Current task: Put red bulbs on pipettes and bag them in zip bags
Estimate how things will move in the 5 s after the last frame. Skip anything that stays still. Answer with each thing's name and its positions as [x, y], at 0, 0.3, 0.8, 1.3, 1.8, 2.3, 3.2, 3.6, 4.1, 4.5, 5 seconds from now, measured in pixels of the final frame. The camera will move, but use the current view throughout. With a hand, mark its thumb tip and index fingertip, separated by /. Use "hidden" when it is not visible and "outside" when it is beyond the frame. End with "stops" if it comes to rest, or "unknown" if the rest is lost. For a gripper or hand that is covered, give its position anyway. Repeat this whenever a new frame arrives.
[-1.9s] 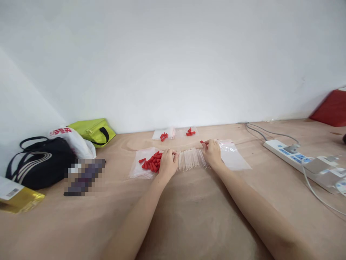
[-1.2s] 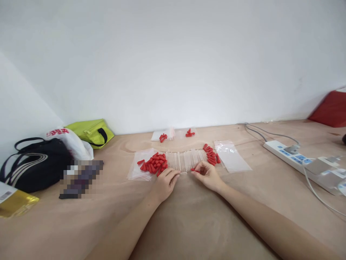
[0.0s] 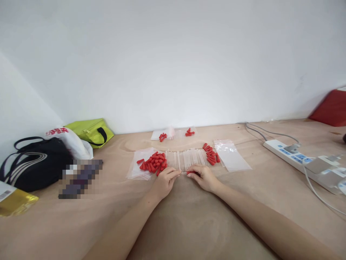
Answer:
red rubber bulb: [190, 173] [190, 173] [192, 175] [191, 176] [193, 173] [193, 175] [212, 141] [215, 149] stops
clear glass pipette: [181, 173] [181, 174] [182, 176] [181, 177] [183, 174] [183, 175] [216, 152] hidden hidden hidden hidden
left hand: [177, 175]/[184, 173] [177, 176]/[184, 174] [178, 177]/[185, 175] [180, 177]/[186, 176] [178, 176]/[179, 176] [179, 176]/[180, 178] [179, 174]/[180, 169] [178, 174]/[178, 169] [178, 174]/[178, 170] [177, 165]/[175, 164] [179, 157]/[176, 158]
right hand: [188, 174]/[186, 176] [188, 175]/[186, 177] [187, 178]/[187, 179] [186, 179]/[185, 179] [190, 175]/[190, 176] [188, 178]/[189, 177] [212, 148]/[210, 149] [219, 151]/[221, 147] [210, 156]/[211, 158] [210, 156]/[210, 158] [207, 151]/[207, 152]

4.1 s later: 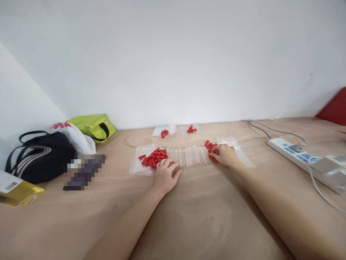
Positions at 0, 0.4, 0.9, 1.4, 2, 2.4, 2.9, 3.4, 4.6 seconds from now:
red rubber bulb: [212, 152] [212, 152] [210, 148] [195, 160] [191, 166] [192, 167] [192, 168] stops
clear glass pipette: hidden hidden hidden [179, 156] [182, 167] [183, 167] [184, 169] stops
left hand: [179, 170]/[180, 166] [179, 162]/[177, 161] [181, 154]/[178, 155] [178, 156]/[178, 157] [177, 168]/[179, 169] [177, 169]/[180, 169] [180, 170]/[183, 170] [181, 171]/[183, 171] [184, 171]/[185, 172]
right hand: [212, 153]/[213, 155] [212, 153]/[212, 155] [209, 148]/[209, 149] [197, 162]/[192, 158] [193, 168]/[187, 167] [191, 170]/[187, 168] [192, 170]/[189, 170] [192, 171]/[190, 172] [190, 172]/[190, 172]

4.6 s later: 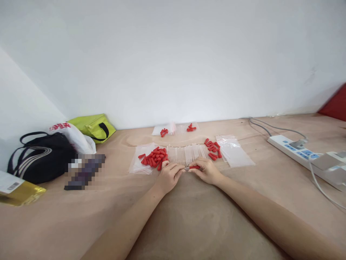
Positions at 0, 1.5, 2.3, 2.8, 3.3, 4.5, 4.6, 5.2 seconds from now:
red rubber bulb: [194, 168] hidden [221, 144] stops
clear glass pipette: [184, 168] hidden [225, 156] stops
red rubber bulb: hidden [213, 155] [194, 158] [195, 157] [192, 163] [190, 168] stops
clear glass pipette: hidden hidden hidden [181, 154] [181, 165] [183, 168] stops
left hand: [183, 170]/[184, 170] [179, 169]/[179, 165] [188, 154]/[184, 155] [181, 154]/[181, 156] [176, 166]/[178, 166] [177, 169]/[183, 171] [176, 169]/[182, 172] [180, 170]/[184, 171]
right hand: [190, 171]/[190, 170] [211, 152]/[216, 153] [196, 158]/[198, 160] [196, 159]/[194, 156] [191, 165]/[189, 165] [191, 170]/[187, 170] stops

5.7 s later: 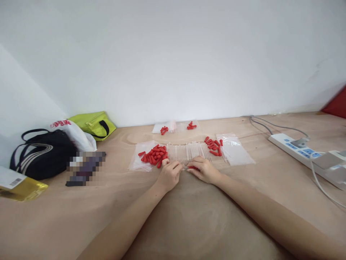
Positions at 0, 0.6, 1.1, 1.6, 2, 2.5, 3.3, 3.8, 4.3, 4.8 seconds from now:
red rubber bulb: [191, 168] [217, 134] [219, 143] [221, 143] stops
clear glass pipette: [183, 168] [218, 151] hidden hidden hidden hidden hidden hidden hidden hidden
red rubber bulb: hidden hidden hidden [210, 146] [196, 169] [196, 163] [196, 163] [195, 167] [195, 170] [195, 171]
clear glass pipette: hidden hidden hidden hidden hidden [183, 161] [186, 164] [186, 167] [186, 169] [186, 170]
left hand: [182, 167]/[184, 169] [182, 167]/[182, 163] [181, 167]/[181, 162] [186, 154]/[183, 155] [187, 150]/[184, 152] [177, 162]/[179, 164] [178, 167]/[185, 164] [179, 168]/[186, 167] stops
right hand: [189, 170]/[187, 169] [214, 138]/[212, 136] [214, 145]/[217, 145] [209, 148]/[212, 152] [196, 169]/[199, 171] [196, 165]/[194, 162] [196, 166]/[192, 165] [195, 169]/[191, 168] [194, 172]/[191, 171] [193, 173]/[191, 172]

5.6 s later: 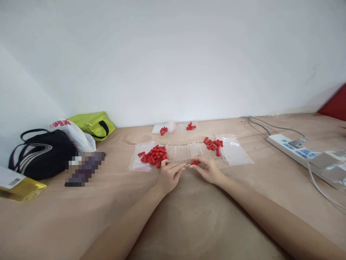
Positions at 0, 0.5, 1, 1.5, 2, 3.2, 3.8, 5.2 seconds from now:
red rubber bulb: [195, 163] [212, 136] [230, 143] [248, 155] stops
clear glass pipette: [185, 166] [219, 149] [226, 154] hidden hidden [241, 165] stops
red rubber bulb: hidden hidden hidden hidden [220, 149] [197, 161] [190, 165] [191, 172]
clear glass pipette: hidden hidden hidden hidden hidden [182, 152] [181, 166] [183, 171]
left hand: [183, 168]/[187, 166] [183, 168]/[183, 161] [180, 167]/[180, 161] [181, 158]/[178, 156] [183, 153]/[180, 152] [183, 149]/[183, 149] [175, 167]/[180, 166] [178, 172]/[183, 172]
right hand: [192, 167]/[189, 160] [212, 140]/[211, 138] [223, 143]/[226, 143] [216, 152]/[221, 158] [219, 150]/[222, 155] [197, 163]/[198, 164] [190, 167]/[184, 166] [189, 174]/[187, 174]

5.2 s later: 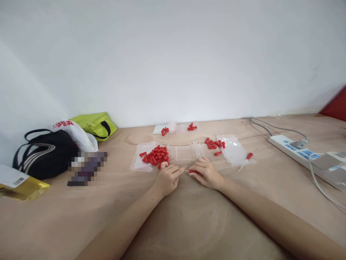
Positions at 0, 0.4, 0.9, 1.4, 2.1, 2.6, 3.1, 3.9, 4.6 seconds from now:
red rubber bulb: [250, 156] [250, 156] [250, 156] [250, 156] [249, 155] [231, 143] [229, 143] [224, 142] [224, 142]
clear glass pipette: [243, 165] [243, 165] [243, 165] [244, 166] [245, 167] [235, 155] hidden hidden [230, 155]
red rubber bulb: [192, 172] [191, 173] [193, 160] [219, 139] [222, 144] stops
clear glass pipette: [184, 171] [184, 172] [185, 166] [224, 153] [227, 156] stops
red rubber bulb: [218, 153] [218, 153] [218, 153] [218, 153] [218, 153] [218, 153] [217, 153] [205, 148] [194, 162]
left hand: [179, 172]/[184, 173] [181, 173]/[185, 174] [185, 170]/[187, 166] [185, 172]/[186, 169] [184, 172]/[184, 171] [184, 172]/[185, 171] [179, 169]/[180, 166] [179, 153]/[175, 154] [174, 161]/[179, 160]
right hand: [190, 175]/[188, 174] [189, 176]/[187, 175] [189, 163]/[189, 156] [218, 141]/[218, 135] [244, 160]/[245, 160] [226, 143]/[228, 140] [216, 153]/[215, 154] [207, 147]/[207, 147] [194, 164]/[191, 163]

